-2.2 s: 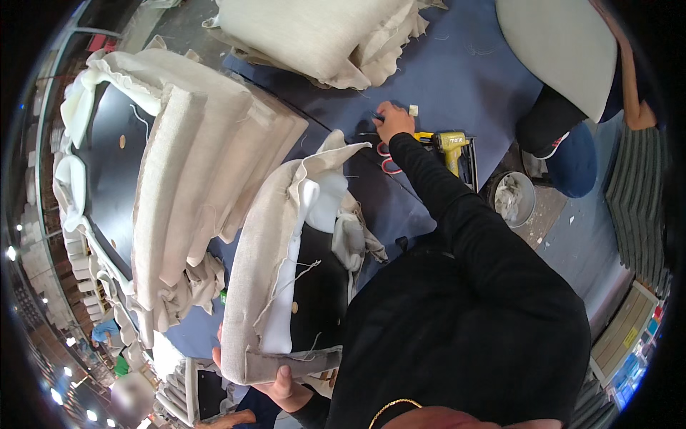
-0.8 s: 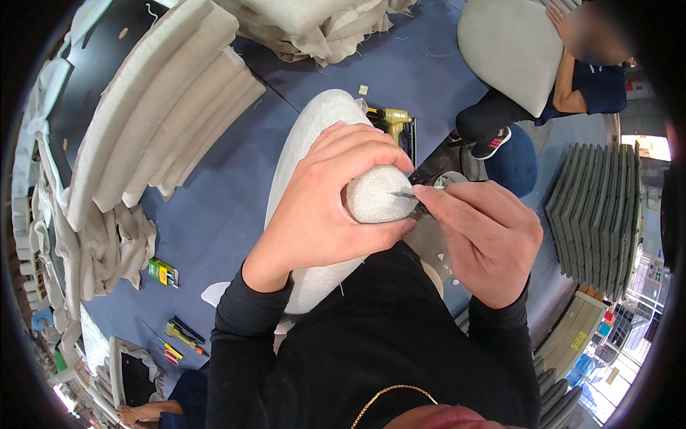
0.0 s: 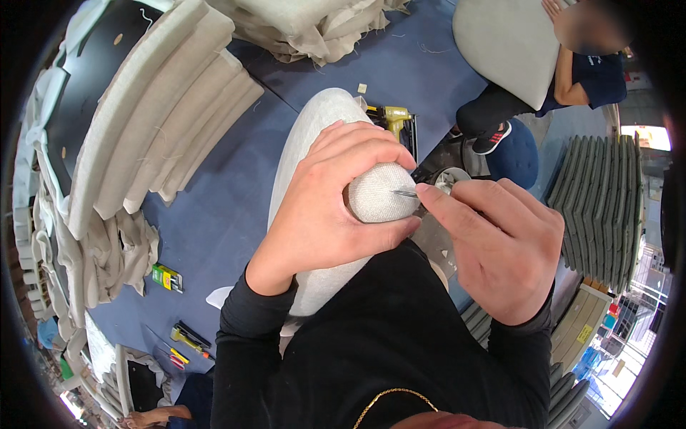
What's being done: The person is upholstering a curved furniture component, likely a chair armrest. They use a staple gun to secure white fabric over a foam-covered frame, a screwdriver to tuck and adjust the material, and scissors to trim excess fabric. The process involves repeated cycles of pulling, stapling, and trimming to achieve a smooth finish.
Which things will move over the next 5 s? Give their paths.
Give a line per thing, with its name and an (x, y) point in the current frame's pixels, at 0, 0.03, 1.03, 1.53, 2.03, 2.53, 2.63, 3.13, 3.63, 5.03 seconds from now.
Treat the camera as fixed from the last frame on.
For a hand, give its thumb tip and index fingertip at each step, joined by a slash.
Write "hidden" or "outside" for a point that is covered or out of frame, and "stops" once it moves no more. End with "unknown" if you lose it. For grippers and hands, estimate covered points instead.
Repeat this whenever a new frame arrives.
beige upholstered seat cushion: (334, 193) (334, 194) (337, 204) (244, 217) (214, 206) (197, 195) (202, 190) (284, 185) (265, 181) (254, 185)
yellow-handled screwdriver: (372, 110) (372, 110) (372, 110) (372, 110) (372, 110) (372, 110) (372, 110) (372, 110) (372, 110) (386, 89)
thin metal pick: (406, 193) (406, 194) (382, 171) (377, 167) (345, 141) hidden hidden hidden hidden hidden
left hand: (396, 219)/(404, 167) (395, 220)/(404, 167) (399, 228)/(404, 178) (253, 247)/(237, 195) (158, 206)/(118, 176) (165, 219)/(115, 164) (167, 208)/(119, 153) (296, 202)/(271, 99) (194, 175)/(158, 131) (236, 140)/(167, 97)
right hand: (458, 223)/(436, 191) (458, 224)/(436, 192) (486, 194)/(482, 169) (384, 171)/(372, 160) (358, 148)/(340, 134) (364, 140)/(359, 126) (366, 131)/(365, 118) (377, 112)/(374, 91) (426, 118)/(427, 98) (381, 92)/(386, 81)

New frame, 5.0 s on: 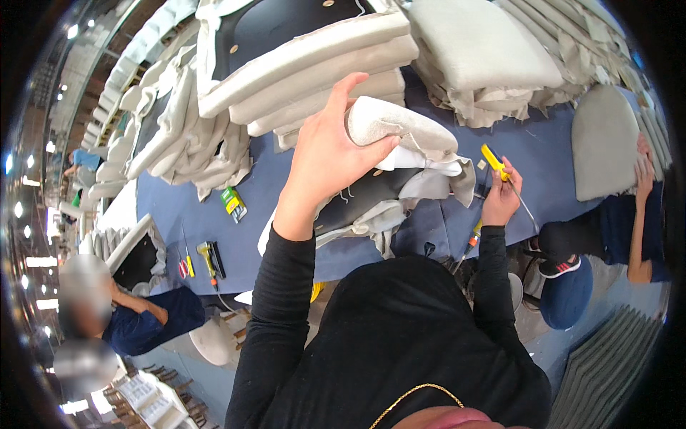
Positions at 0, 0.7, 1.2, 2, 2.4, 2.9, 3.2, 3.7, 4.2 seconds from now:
beige upholstered seat cushion: (386, 177) (380, 185) (374, 184) (397, 214) (405, 230) (438, 187) (429, 197) (411, 191) (298, 227)
yellow-handled screwdriver: (502, 172) (468, 205) (467, 214) hidden hidden (465, 200) stops
left hand: (394, 140)/(362, 78) (403, 144)/(381, 78) (359, 167)/(328, 102) (363, 271)/(360, 202) (313, 251)/(316, 242) (358, 224)/(350, 193) (398, 243)/(392, 185) (377, 238)/(370, 179) (241, 240)/(241, 234)
right hand: (496, 172)/(504, 166) (446, 197)/(465, 186) (463, 211)/(479, 201) (464, 156)/(436, 154) (498, 162)/(467, 151) (543, 168)/(528, 157) (508, 155)/(487, 137) (494, 163)/(505, 161) (361, 241)/(367, 195)

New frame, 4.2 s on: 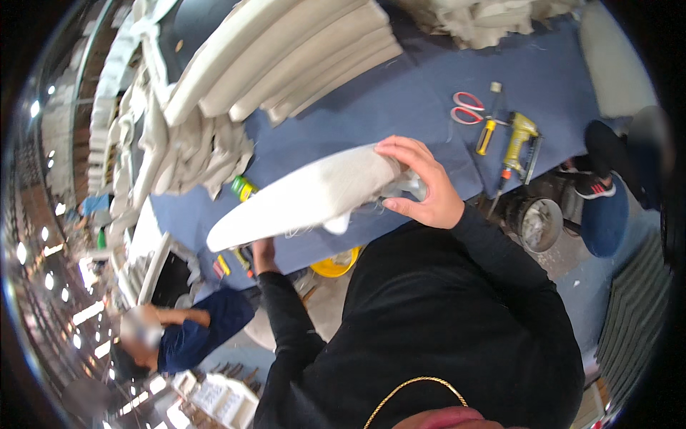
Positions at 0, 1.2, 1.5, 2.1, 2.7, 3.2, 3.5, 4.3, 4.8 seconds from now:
beige upholstered seat cushion: (316, 195) (309, 196) (281, 174) outside outside outside outside outside outside
left hand: (263, 221)/(263, 214) (214, 262)/(221, 246) (176, 253)/(182, 235) (53, 120)/(65, 97) (138, 71)/(132, 64) (366, 233)/(366, 227) (347, 239)/(345, 229) (393, 207)/(390, 193) outside
right hand: (387, 201)/(382, 147) (426, 147)/(394, 90) (391, 196)/(366, 55) unknown

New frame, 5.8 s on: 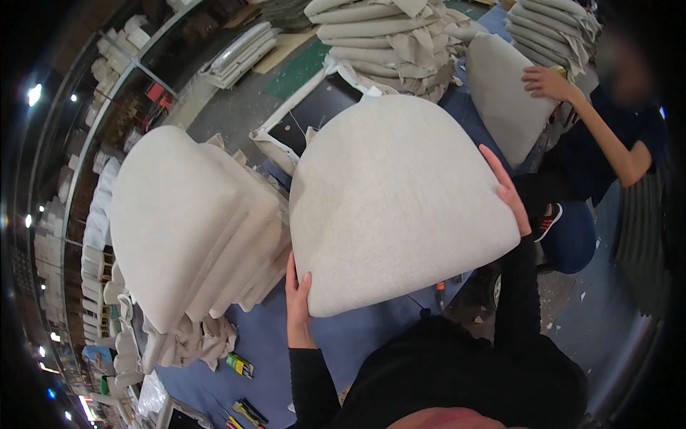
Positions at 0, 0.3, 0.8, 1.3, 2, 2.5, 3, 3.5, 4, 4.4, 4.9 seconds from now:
beige seat cushion with loose fabric: (399, 204) (427, 286) (301, 360) (288, 361) (315, 368) (287, 333) (275, 330) (273, 333) (272, 332) stops
yellow-handled screwdriver: (412, 264) (412, 264) (412, 264) (412, 264) (412, 264) (412, 264) (418, 254) (329, 299) (309, 328) (313, 319) (313, 309)
left hand: (310, 272)/(297, 252) (290, 329)/(290, 289) (255, 354)/(244, 347) (285, 330)/(245, 312) (317, 353)/(285, 329) (242, 331)/(227, 315) (225, 302)/(215, 288) (233, 304)/(221, 288) (235, 309)/(221, 292) (235, 314)/(221, 297) (236, 317)/(220, 300)
right hand: (500, 188)/(480, 152) (578, 244)/(521, 178) (319, 286)/(312, 283) (274, 321)/(272, 296) (318, 350)/(306, 320) (293, 306)/(285, 283) (413, 269)/(412, 257) (333, 314)/(322, 282) (314, 333)/(308, 319) (319, 326)/(307, 310) (323, 314)/(304, 303)

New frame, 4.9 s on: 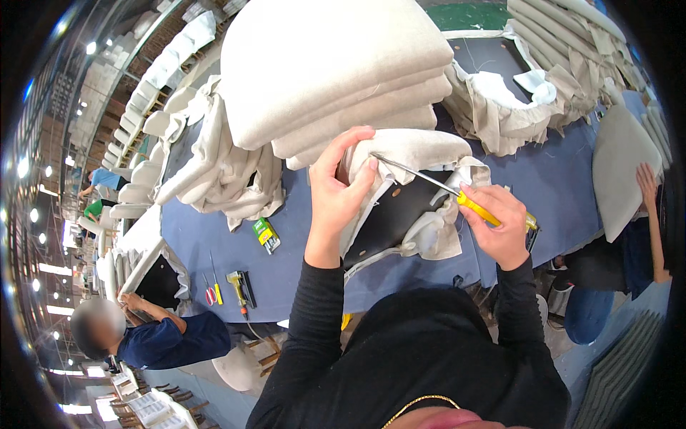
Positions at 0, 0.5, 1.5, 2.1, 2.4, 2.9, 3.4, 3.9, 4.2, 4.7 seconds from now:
beige seat cushion with loose fabric: (407, 195) (412, 199) (415, 195) (405, 191) (409, 191) (409, 190) (408, 188) (431, 194) (418, 200) (450, 207)
yellow-handled screwdriver: (462, 198) (479, 200) (432, 211) (426, 198) (408, 209) (407, 206) (403, 212) (449, 238) (504, 237) (502, 243)
left hand: (373, 162)/(369, 134) (383, 166)/(379, 133) (386, 160)/(381, 129) (377, 150)/(375, 122) (391, 155)/(385, 126) unknown
right hand: (467, 209)/(465, 186) (487, 210)/(482, 188) (427, 218)/(433, 205) (421, 205)/(426, 191) (414, 215)/(405, 201) (405, 213)/(402, 196) (411, 199)/(392, 212) (448, 212)/(437, 261) (509, 226)/(507, 224) (492, 246)/(498, 241)

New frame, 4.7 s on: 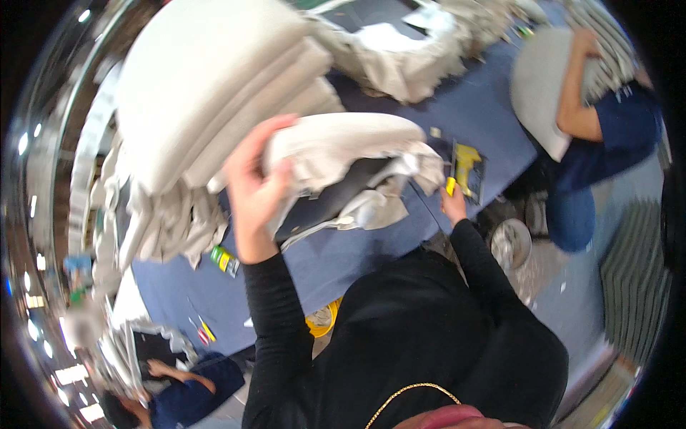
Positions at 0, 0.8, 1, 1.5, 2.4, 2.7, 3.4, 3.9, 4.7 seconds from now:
beige seat cushion with loose fabric: (343, 177) (306, 205) (305, 204) (316, 186) (308, 173) (304, 184) (297, 179) (290, 193) (376, 185)
yellow-handled screwdriver: (450, 183) hidden hidden hidden hidden hidden hidden hidden (473, 173)
small white padding wad: hidden (301, 173) (306, 165) (316, 143) (300, 145) (283, 163) (300, 190) (268, 225) (316, 152)
left hand: (289, 161)/(287, 121) (277, 158)/(283, 140) (274, 153)/(282, 137) (286, 132)/(294, 117) (301, 151)/(305, 174) (281, 152)/(283, 180) (306, 189)/(306, 169) (256, 238)/(261, 223) (333, 189)/(296, 125)
right hand: (440, 190)/(444, 183) (318, 169)/(305, 132) (322, 139)/(310, 128) (318, 95)/(304, 93) (316, 138)/(305, 91) (304, 162)/(280, 112) (297, 144)/(281, 93) (302, 194)/(282, 123) (340, 148)/(325, 137)

